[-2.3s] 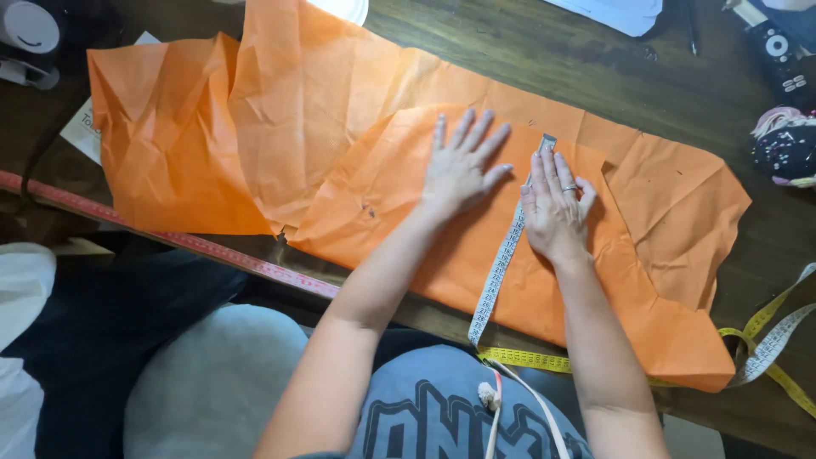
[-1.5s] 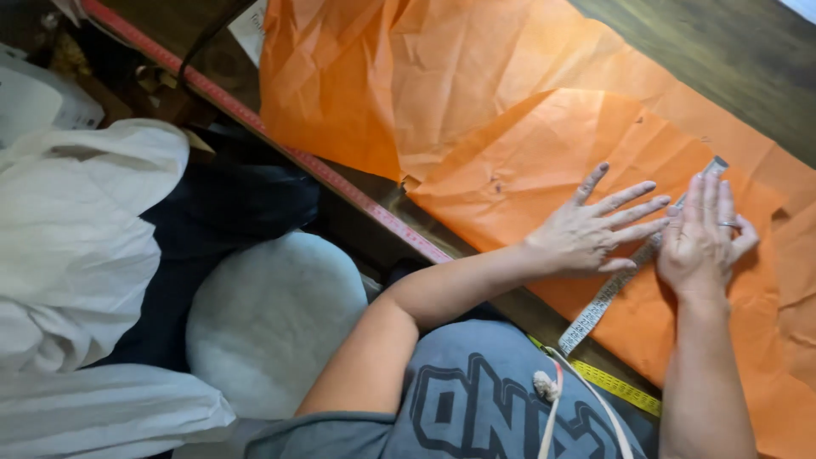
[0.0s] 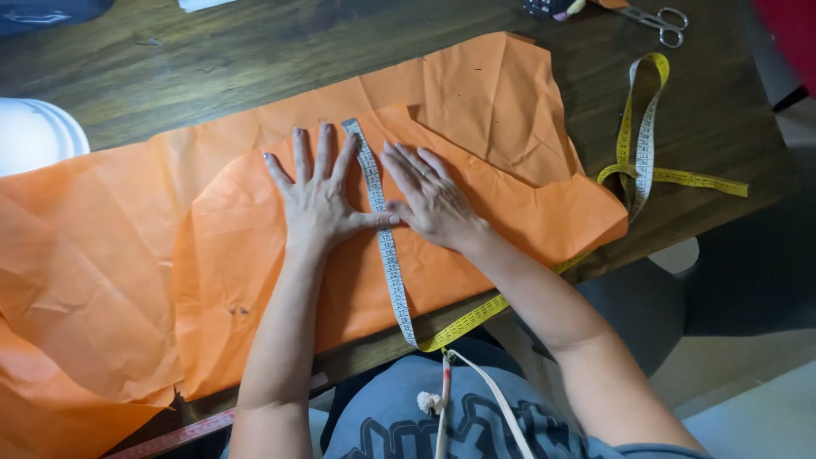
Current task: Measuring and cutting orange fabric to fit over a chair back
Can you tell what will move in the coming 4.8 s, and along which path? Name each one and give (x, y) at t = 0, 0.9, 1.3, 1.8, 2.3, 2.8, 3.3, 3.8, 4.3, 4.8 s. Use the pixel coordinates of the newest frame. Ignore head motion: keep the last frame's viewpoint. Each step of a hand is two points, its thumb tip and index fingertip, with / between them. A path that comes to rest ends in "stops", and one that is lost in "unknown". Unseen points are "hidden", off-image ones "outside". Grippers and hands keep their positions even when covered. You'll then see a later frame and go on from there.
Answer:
left hand: (401, 223)/(352, 135) (404, 221)/(354, 132) (403, 221)/(352, 133) (404, 222)/(354, 133) (393, 218)/(355, 155) (376, 206)/(344, 166) (379, 207)/(346, 168) (387, 203)/(355, 163) (388, 202)/(353, 163) (362, 176)/(350, 162)
right hand: (387, 205)/(384, 152) (474, 248)/(493, 187) (539, 226)/(565, 171) (576, 190)/(591, 168) (593, 118)/(592, 107) (636, 26)/(635, 20) (646, 23)/(650, 11) (636, 124)/(630, 114) (618, 123)/(616, 117) (493, 112)/(488, 112)

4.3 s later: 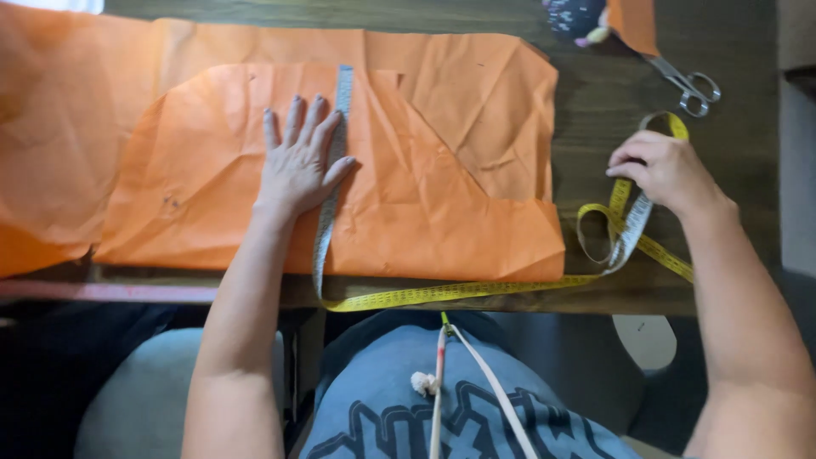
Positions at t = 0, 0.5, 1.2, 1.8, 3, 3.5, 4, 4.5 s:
yellow and white measuring tape: (465, 291) (465, 291) (465, 291) (465, 291) (445, 288) (520, 368) outside outside
left hand: (355, 161)/(337, 112) (339, 127)/(332, 109) (354, 138)/(331, 103) (355, 139)/(324, 103) (318, 146)/(308, 98) (339, 184)/(323, 107) outside outside
right hand: (612, 174)/(613, 168) (487, 113)/(482, 111) (354, 91)/(353, 90) (339, 90)/(337, 88) (333, 163)/(342, 169) outside unknown

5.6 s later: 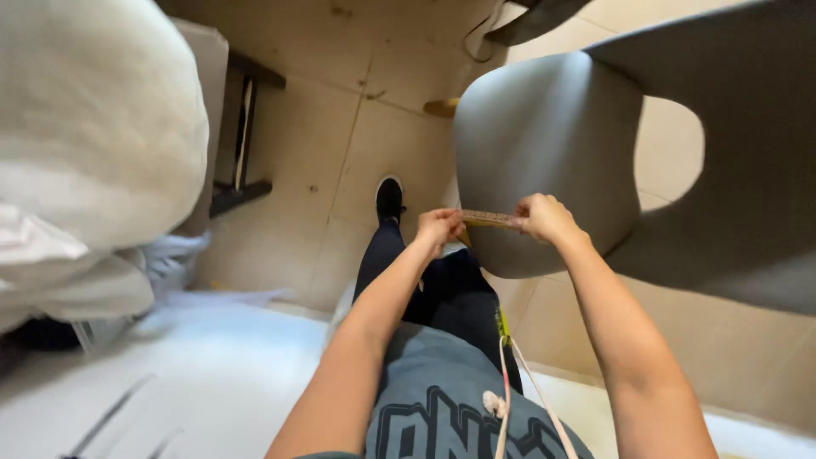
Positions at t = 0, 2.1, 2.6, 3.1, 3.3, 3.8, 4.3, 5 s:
yellow and white measuring tape: (487, 219) (753, 182) (612, 248) (565, 212) (553, 215) (550, 217) (533, 182) (573, 176)
left hand: (463, 212)/(459, 211) (761, 277)/(776, 262) (553, 211)/(563, 206) (462, 203)/(461, 202) (464, 189)/(465, 188) (465, 183)/(466, 187) (460, 190)/(458, 192) (502, 189)/(463, 193)

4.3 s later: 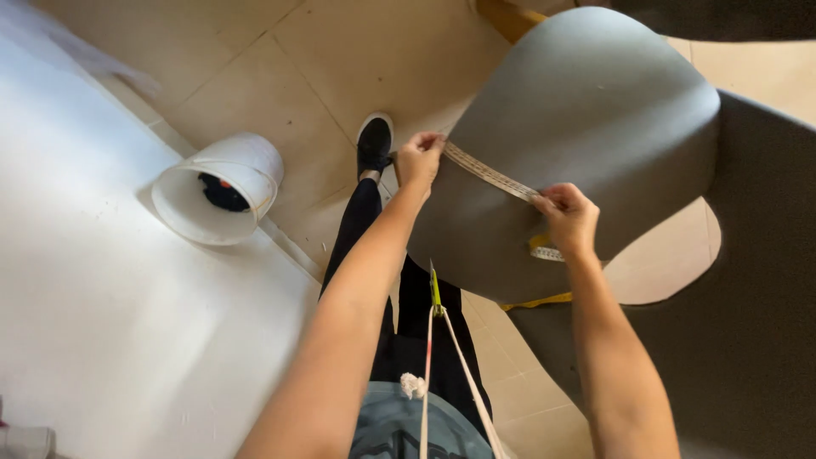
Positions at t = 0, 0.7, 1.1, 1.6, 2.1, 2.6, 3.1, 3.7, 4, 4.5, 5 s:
yellow and white measuring tape: (523, 193) (565, 216) (565, 214) (561, 213) (558, 211) (552, 207) (550, 208) (570, 215) (599, 239) (719, 319) outside
left hand: (445, 136)/(441, 137) (492, 175)/(446, 144) (473, 166)/(436, 142) (458, 159)/(431, 142) (456, 152)/(432, 141) (451, 151)/(427, 143) (451, 151)/(430, 143) (449, 156)/(423, 143) (454, 153)/(435, 150) (581, 166)/(563, 118) (730, 445)/(746, 399)
right hand: (535, 198)/(546, 190) (616, 240)/(623, 235) (613, 234)/(614, 229) (611, 229)/(610, 225) (612, 232)/(609, 224) (603, 223)/(603, 219) (596, 225)/(595, 215) (628, 247)/(628, 244) (663, 285)/(667, 287) (738, 380)/(741, 382) outside/(742, 455)

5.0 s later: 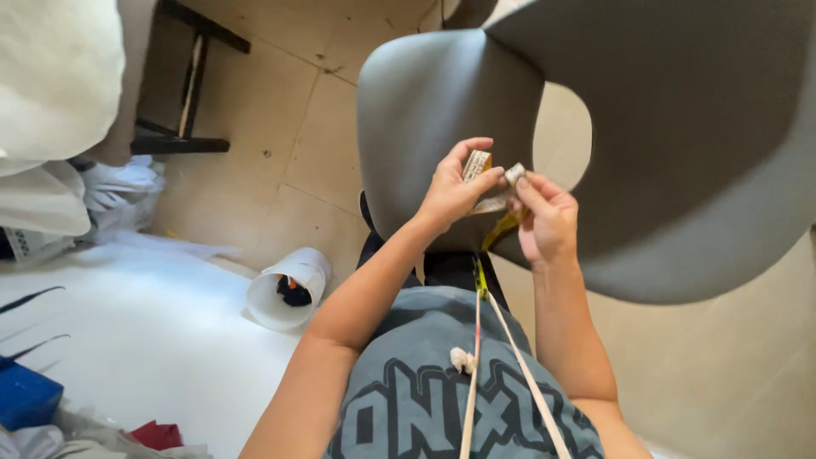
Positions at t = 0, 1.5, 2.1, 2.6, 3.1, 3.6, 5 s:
yellow and white measuring tape: (497, 201) outside outside outside outside outside outside
left hand: (505, 172)/(493, 142) outside outside outside outside outside outside
right hand: (516, 177)/(515, 172) outside outside outside outside outside outside

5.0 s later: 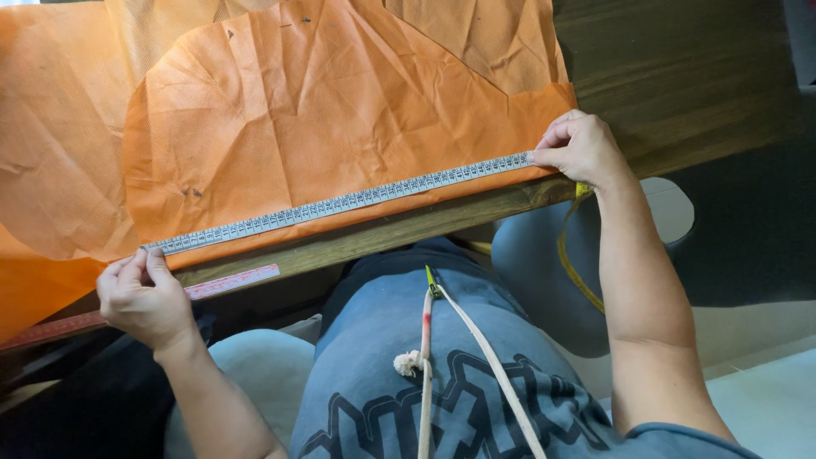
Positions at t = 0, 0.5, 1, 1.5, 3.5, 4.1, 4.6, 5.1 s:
yellow and white measuring tape: (370, 198) (371, 195) (369, 195) (369, 196) (649, 161) outside outside outside
left hand: (151, 249)/(142, 249) (209, 242)/(148, 244) (207, 240)/(150, 249) (206, 241)/(149, 249) (606, 218)/(629, 219) (350, 214)/(312, 150) (357, 182)/(309, 120) (294, 108)/(242, 64)
right hand: (531, 160)/(537, 153) (528, 159)/(535, 152) (527, 158)/(534, 151) (527, 161)/(535, 152) (523, 231)/(519, 209) unknown

